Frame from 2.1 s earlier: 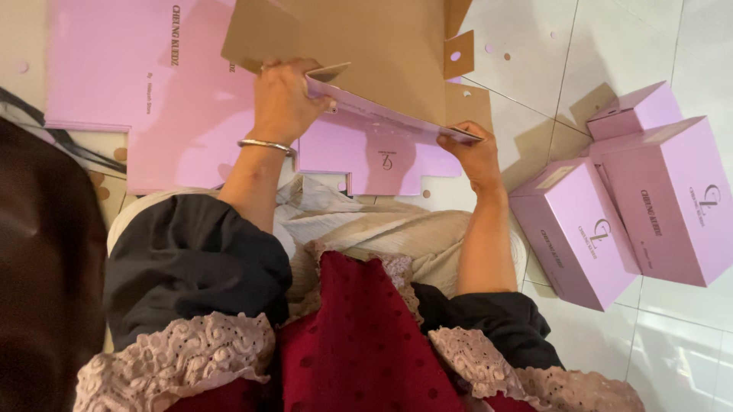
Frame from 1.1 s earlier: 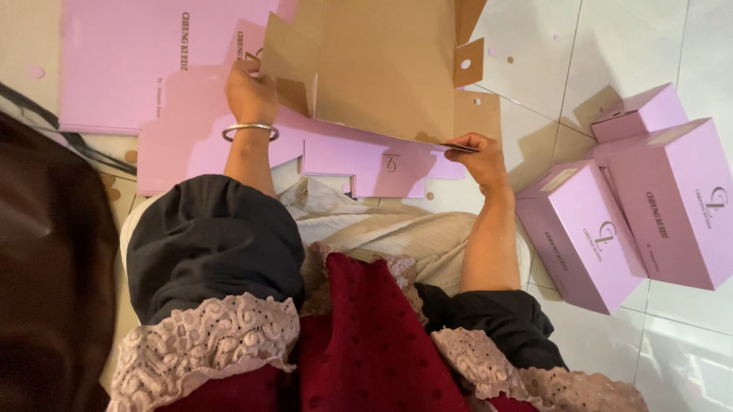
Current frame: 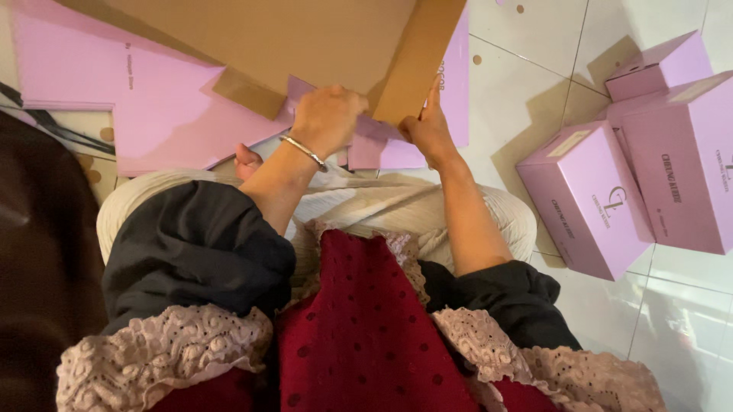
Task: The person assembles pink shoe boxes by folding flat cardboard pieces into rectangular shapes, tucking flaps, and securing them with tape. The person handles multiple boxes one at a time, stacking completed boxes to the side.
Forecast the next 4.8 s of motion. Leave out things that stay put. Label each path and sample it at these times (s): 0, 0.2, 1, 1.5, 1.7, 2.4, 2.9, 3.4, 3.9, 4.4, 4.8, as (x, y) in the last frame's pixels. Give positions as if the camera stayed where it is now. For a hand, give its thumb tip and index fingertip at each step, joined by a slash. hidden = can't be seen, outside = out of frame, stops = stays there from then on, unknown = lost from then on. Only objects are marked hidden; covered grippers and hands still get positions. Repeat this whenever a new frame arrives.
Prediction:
partly folded pink cardboard shoe box: (326, 40) (328, 37) (271, 57) (271, 53) (273, 52) (274, 60) stops
left hand: (352, 111)/(360, 110) (318, 81)/(322, 83) (359, 115)/(358, 113) (356, 106)/(356, 100) (358, 110)/(370, 103) (365, 112)/(363, 119) (367, 114)/(365, 117) (372, 116)/(371, 120) (359, 112)/(355, 115) (369, 112)/(365, 113) (361, 117)/(360, 107)
right hand: (403, 122)/(439, 68) (404, 109)/(432, 67) (384, 114)/(383, 102) (391, 125)/(399, 109) (386, 115)/(389, 104) (376, 122)/(368, 134) (381, 121)/(367, 129) (381, 124)/(368, 129) (380, 131)/(369, 136) (379, 135)/(371, 135) (376, 137)/(368, 136)

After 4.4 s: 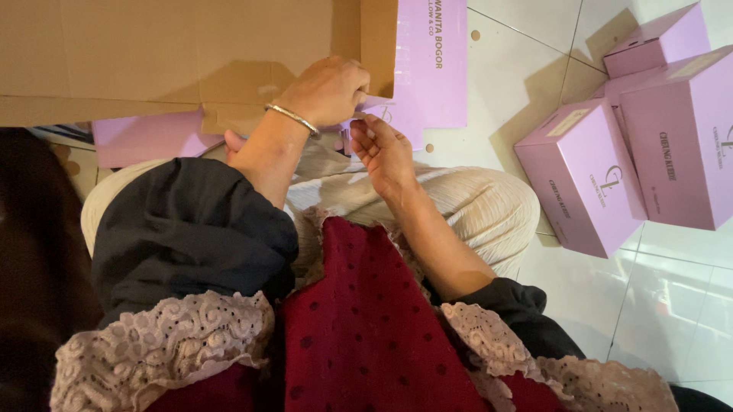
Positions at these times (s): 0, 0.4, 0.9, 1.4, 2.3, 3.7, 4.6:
partly folded pink cardboard shoe box: (261, 44) (256, 45) (256, 46) (256, 48) (254, 48) (253, 54) (253, 56)
right hand: (373, 119)/(365, 118) (370, 120)/(361, 120) (370, 121)/(362, 122) (362, 126)/(359, 127) (364, 126)/(357, 128) (356, 123)/(354, 128) (356, 124)/(354, 128)

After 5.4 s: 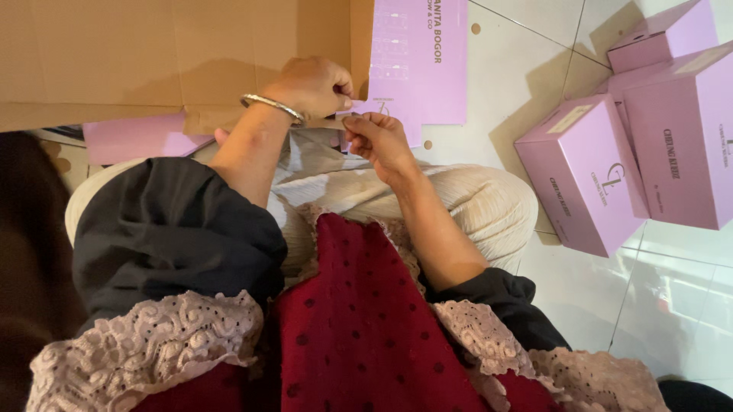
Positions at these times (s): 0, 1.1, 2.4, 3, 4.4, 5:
partly folded pink cardboard shoe box: (247, 46) (249, 46) (269, 40) (272, 39) (282, 25) (296, 5)
left hand: (348, 106)/(345, 99) (344, 106)/(346, 98) (371, 117)/(354, 108) (351, 106)/(349, 104) (352, 95)/(350, 95) (274, 60)/(297, 45)
right hand: (352, 120)/(354, 128) (360, 113)/(352, 113) (372, 115)/(380, 116) (366, 109)/(368, 115) (363, 107)/(364, 107) (363, 94)/(365, 92)

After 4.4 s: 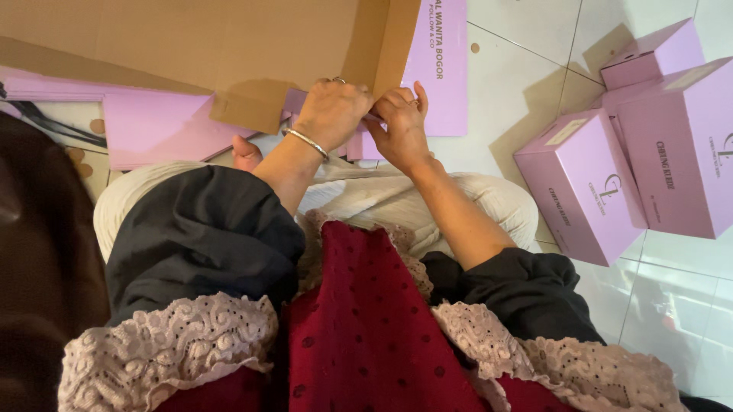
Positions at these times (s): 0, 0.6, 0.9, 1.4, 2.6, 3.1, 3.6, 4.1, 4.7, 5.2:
partly folded pink cardboard shoe box: (295, 46) (309, 28) (310, 15) (337, 8) (394, 19) (350, 21) (384, 23) (393, 16) (414, 17) (414, 19)
left hand: (360, 110)/(358, 110) (287, 77)/(308, 64) (312, 92)/(335, 84) (348, 79)/(354, 67) (319, 28)/(330, 34) (357, 88)/(356, 94) (370, 97)/(419, 56) (421, 113)/(455, 107) (416, 84)/outside (346, 112)/(391, 5)
right hand: (370, 122)/(372, 122) (370, 109)/(373, 107) (372, 106)/(374, 103) (374, 102)/(382, 79) (417, 87)/(419, 83) (375, 104)/(376, 106) (366, 114)/(368, 102) (367, 107)/(373, 85) (379, 106)/(382, 95) (375, 101)/(372, 92)

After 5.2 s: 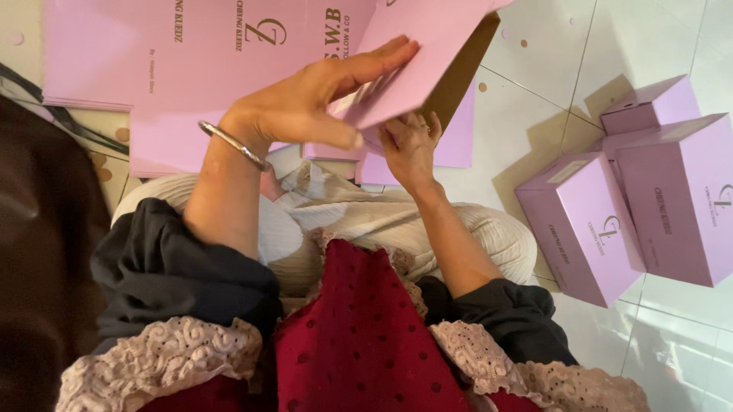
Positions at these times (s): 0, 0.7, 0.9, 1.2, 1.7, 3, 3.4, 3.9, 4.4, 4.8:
partly folded pink cardboard shoe box: (421, 59) (408, 61) (409, 62) (414, 62) (418, 65) (420, 71) (398, 68) (390, 66) (338, 72) (281, 81)
left hand: (350, 143)/(399, 49) outside (346, 15)/outside (390, 53)/(332, 3) (365, 44)/(334, 57) (348, 42)/(323, 51) (364, 104)/(362, 112) (358, 92)/(360, 101) (371, 119)/(367, 120) (367, 120)/(367, 122)
right hand: (381, 130)/(379, 121) (376, 131)/(373, 121) (376, 131)/(374, 121) (379, 129)/(376, 119) (380, 126)/(378, 115) (390, 131)/(391, 121) (386, 130)/(389, 129) (398, 126)/(410, 115) (367, 148)/(363, 144) (365, 140)/(368, 131)

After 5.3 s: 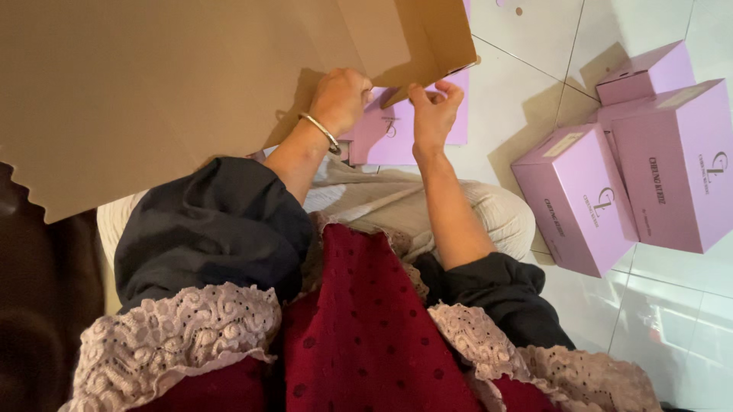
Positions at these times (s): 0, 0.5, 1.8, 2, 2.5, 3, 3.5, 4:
left hand: (371, 95)/(365, 98) (371, 90)/(368, 93) (374, 85)/(373, 86) (375, 86)/(375, 86) (371, 93)/(373, 91) (375, 99)/(377, 96) (375, 102)/(377, 89) (379, 107)/(384, 82)
right hand: (416, 87)/(431, 86) (375, 118)/(377, 116) (383, 112)/(380, 112) (385, 113)/(380, 117) (381, 116)/(381, 121) (380, 116)/(377, 117) (380, 111)/(378, 112) (382, 110)/(382, 105)

